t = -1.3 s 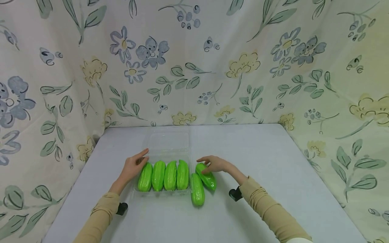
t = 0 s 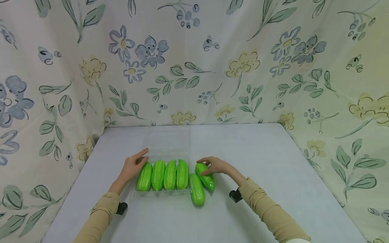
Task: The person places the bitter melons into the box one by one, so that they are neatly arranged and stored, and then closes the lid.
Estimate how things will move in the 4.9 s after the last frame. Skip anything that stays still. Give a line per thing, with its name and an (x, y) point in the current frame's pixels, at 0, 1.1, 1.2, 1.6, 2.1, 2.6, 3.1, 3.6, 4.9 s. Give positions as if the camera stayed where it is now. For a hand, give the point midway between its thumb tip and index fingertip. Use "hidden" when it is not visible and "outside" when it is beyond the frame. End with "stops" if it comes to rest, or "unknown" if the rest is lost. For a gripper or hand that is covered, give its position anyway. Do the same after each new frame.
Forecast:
green bitter melon: (205, 177) (205, 177) (205, 177) (207, 174) (209, 164) (208, 159) (202, 157) (192, 159) (172, 164)
right hand: (198, 170) (199, 170) (198, 169) (201, 167) (205, 156) (205, 151) (201, 148) (190, 149) (170, 154)

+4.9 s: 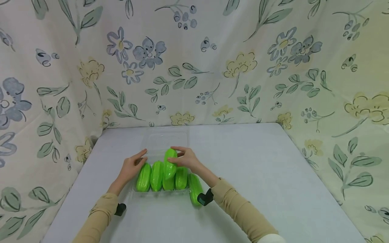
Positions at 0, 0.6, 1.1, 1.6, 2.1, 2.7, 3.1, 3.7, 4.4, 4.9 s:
green bitter melon: (170, 164) (164, 165) (157, 166) (153, 168) (150, 170) stops
right hand: (168, 154) (162, 154) (157, 155) (153, 157) (150, 159) stops

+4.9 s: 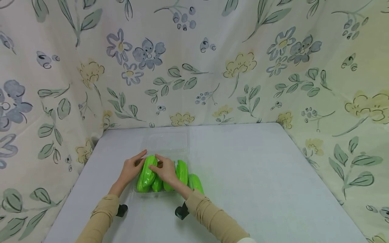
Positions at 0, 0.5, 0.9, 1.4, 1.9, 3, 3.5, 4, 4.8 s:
green bitter melon: (195, 184) (195, 184) (195, 184) (195, 184) (195, 184) (195, 184) (195, 184) (190, 190) (190, 190)
right hand: (151, 161) (152, 162) (154, 161) (159, 161) (169, 159) (194, 162) (193, 177) (191, 183) (191, 183)

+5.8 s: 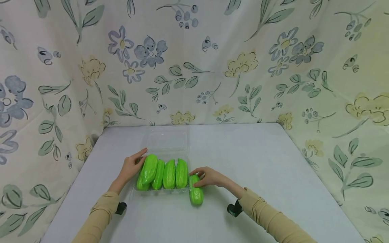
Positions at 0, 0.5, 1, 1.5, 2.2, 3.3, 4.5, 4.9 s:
green bitter melon: (196, 190) (197, 187) (203, 172) (209, 163) (217, 154) (210, 152) (189, 161) (184, 163)
right hand: (191, 182) (194, 179) (201, 164) (209, 155) (220, 147) (213, 145) (189, 153) (184, 154)

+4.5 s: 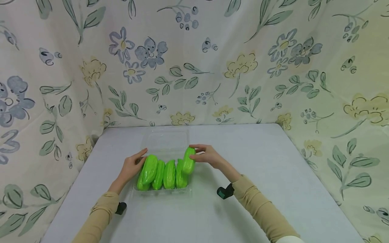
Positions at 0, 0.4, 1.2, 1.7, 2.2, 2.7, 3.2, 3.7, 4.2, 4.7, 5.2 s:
green bitter melon: (189, 161) (184, 163) (178, 167) (174, 166) (172, 165) (173, 166) (173, 167) (179, 166) stops
left hand: (146, 154) (145, 154) (146, 154) (145, 154) (145, 153) (145, 153) (138, 151) (130, 148) (138, 149) (141, 151) (144, 149)
right hand: (189, 153) (184, 154) (176, 159) (174, 160) (174, 160) (174, 160) (174, 160) (182, 149) (193, 146) (191, 147) (197, 144)

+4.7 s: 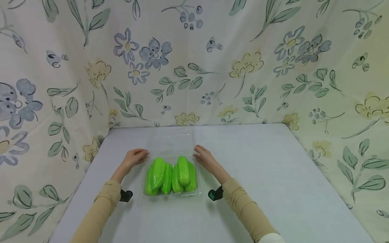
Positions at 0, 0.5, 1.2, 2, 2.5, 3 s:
clear plastic box with hinged lid: (172, 168) (175, 166) (183, 167) (189, 169) (191, 173) (192, 172)
left hand: (145, 152) (149, 150) (154, 152) (159, 166) (163, 195) (164, 195)
right hand: (196, 147) (201, 145) (210, 148) (218, 159) (219, 161) (221, 184)

